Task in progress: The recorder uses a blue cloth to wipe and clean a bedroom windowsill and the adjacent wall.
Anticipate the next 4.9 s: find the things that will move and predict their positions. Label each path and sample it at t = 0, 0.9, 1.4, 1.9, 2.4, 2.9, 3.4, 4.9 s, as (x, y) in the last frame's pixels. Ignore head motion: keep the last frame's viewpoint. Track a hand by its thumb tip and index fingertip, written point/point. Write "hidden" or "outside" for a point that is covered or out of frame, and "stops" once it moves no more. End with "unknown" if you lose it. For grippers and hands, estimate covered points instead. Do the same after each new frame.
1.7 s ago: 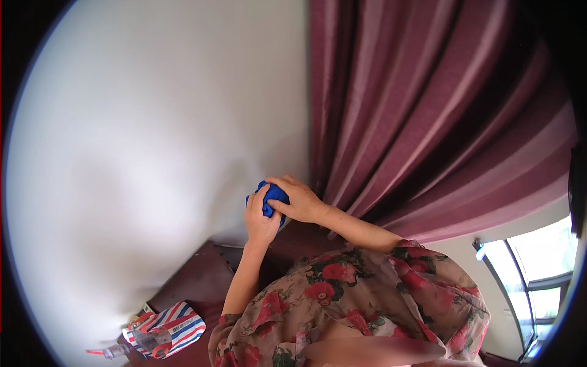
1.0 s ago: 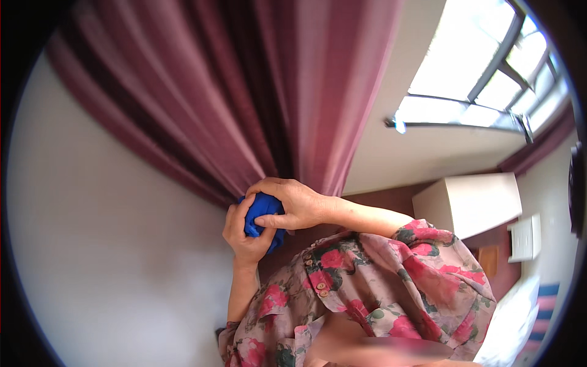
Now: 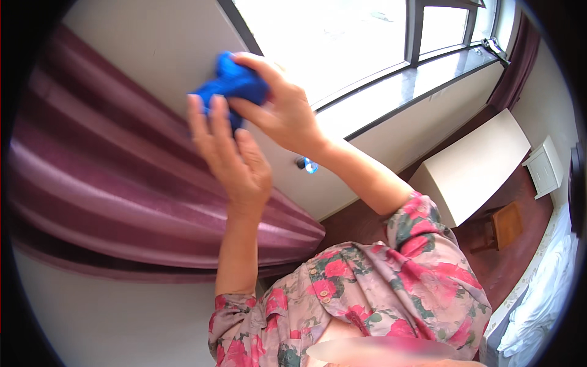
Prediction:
blue cloth: (231, 89) (131, 102) (203, 113) (213, 63) (71, 35) (77, 36) (83, 38) (226, 151)
left hand: (239, 131)/(214, 100) (168, 112)/(131, 102) (232, 131)/(204, 111) (237, 79)/(216, 55) unknown
right hand: (230, 107)/(235, 61) (152, 118)/(150, 94) (216, 121)/(219, 96) (225, 69)/(231, 41) (81, 29)/(89, 10) unknown

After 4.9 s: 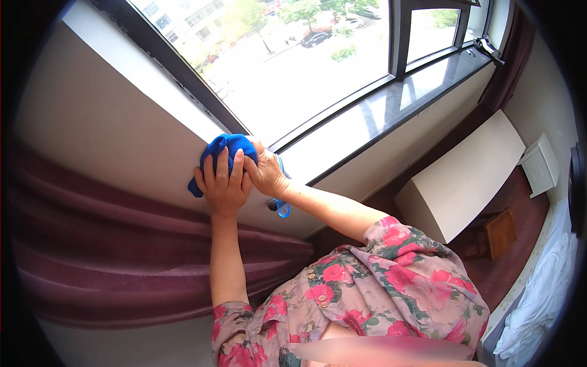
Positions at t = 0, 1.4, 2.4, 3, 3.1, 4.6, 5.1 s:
blue cloth: (227, 158) (244, 184) (244, 198) (264, 197) (283, 207) (273, 216) (324, 182)
left hand: (246, 169)/(240, 151) (253, 199)/(244, 186) (257, 206)/(246, 195) (269, 214)/(255, 200) (283, 224)/(274, 207) (279, 228)/(266, 210) (318, 224)/(317, 207)
right hand: (238, 158)/(243, 139) (252, 195)/(264, 180) (257, 207)/(267, 198) (266, 214)/(279, 205) (283, 222)/(296, 214) (281, 209)/(284, 205) (330, 180)/(338, 176)

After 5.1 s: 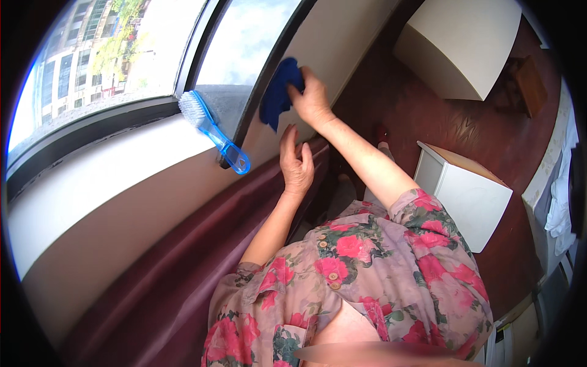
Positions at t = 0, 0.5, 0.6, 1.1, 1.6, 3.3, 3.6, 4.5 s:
blue cloth: (280, 92) (258, 137) (259, 135) (305, 90) (308, 107) (282, 58) outside (252, 41)
left hand: (302, 146)/(290, 126) (274, 150)/(268, 147) (276, 146)/(270, 144) (314, 101)/(314, 101) (316, 115)/(312, 116) (294, 86)/(288, 73) (332, 106)/(315, 75) (238, 159)/(214, 155)
right hand: (286, 85)/(294, 74) (263, 146)/(267, 122) (266, 143)/(269, 118) (310, 91)/(315, 79) (311, 107)/(316, 101) (286, 47)/(294, 28) outside (243, 58)/(230, 50)

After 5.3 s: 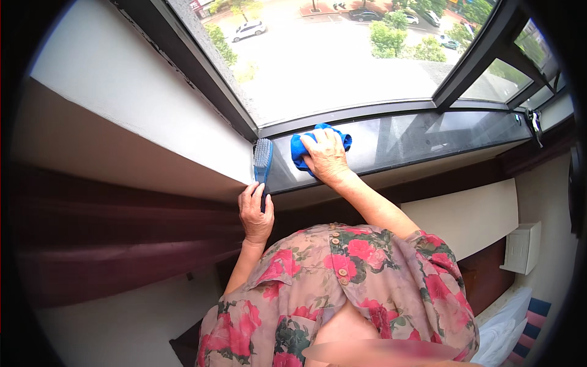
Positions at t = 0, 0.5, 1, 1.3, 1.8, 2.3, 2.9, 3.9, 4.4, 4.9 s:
blue cloth: (317, 147) (293, 159) (270, 165) (294, 168) (367, 147) (365, 142) (292, 128) (394, 119) (334, 128) (289, 131)
blue scrub brush: (262, 171) (251, 178) (247, 177) (256, 171) (258, 169) (260, 175) stops
left hand: (268, 197)/(264, 184) (258, 202)/(250, 190) (254, 205)/(247, 194) (261, 196)/(255, 185) (263, 189)/(259, 180) (297, 178)/(295, 166) (304, 159)/(296, 155) stops
right hand: (308, 153)/(307, 140) (297, 172)/(283, 162) (266, 187)/(252, 175) (295, 187)/(283, 174) (359, 159)/(355, 139) (356, 149)/(354, 130) (291, 143)/(280, 117) (387, 116)/(392, 97) (325, 129)/(323, 111) (280, 131)/(278, 127)

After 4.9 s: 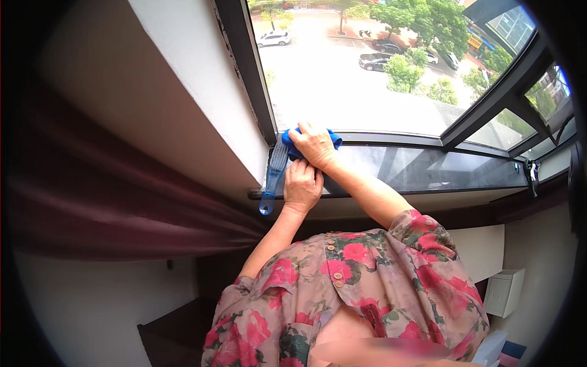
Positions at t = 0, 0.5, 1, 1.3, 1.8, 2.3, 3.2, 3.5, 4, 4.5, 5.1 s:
blue cloth: (307, 142) (391, 151) (431, 151) (418, 151) (361, 158) (347, 177) (332, 180) (328, 178) (328, 177) (387, 178) (410, 179)
left hand: (319, 171)/(313, 164) (316, 173)/(311, 162) (318, 173)/(310, 160) (318, 173)/(310, 160) (320, 172)/(312, 158) (316, 167)/(310, 158) (283, 165)/(301, 157) (288, 165)/(302, 159) (290, 165)/(302, 159) stops
right hand: (299, 141)/(298, 137) (384, 141)/(387, 130) (427, 144)/(438, 135) (411, 148)/(425, 137) (350, 161)/(358, 141) (335, 200)/(337, 172) (324, 195)/(318, 178) (322, 202)/(317, 173) (326, 200)/(322, 170) (381, 198)/(388, 168) (403, 199)/(410, 171)

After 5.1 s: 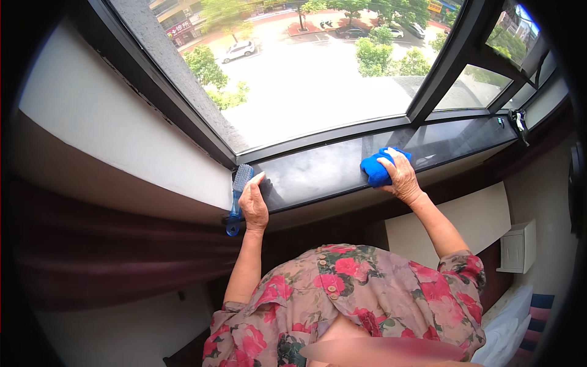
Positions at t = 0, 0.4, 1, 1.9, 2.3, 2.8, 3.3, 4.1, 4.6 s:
blue cloth: (382, 166) (330, 179) (284, 185) (340, 158) (410, 146) (401, 172) (397, 171) (375, 152) (450, 143)
left hand: (253, 182)/(263, 175) (256, 181)/(265, 175) (265, 199)/(262, 182) (310, 178)/(297, 161) (309, 178)/(295, 162) (309, 179)/(295, 164) (308, 178)/(295, 163) (305, 178)/(292, 162) (302, 178)/(290, 163)
right hand: (380, 187)/(379, 159) (331, 198)/(322, 175) (270, 203)/(262, 186) (338, 172)/(337, 149) (402, 154)/(410, 135) (392, 183)/(403, 162) (385, 185)/(399, 162) (368, 157)/(376, 138) (443, 138)/(453, 132)

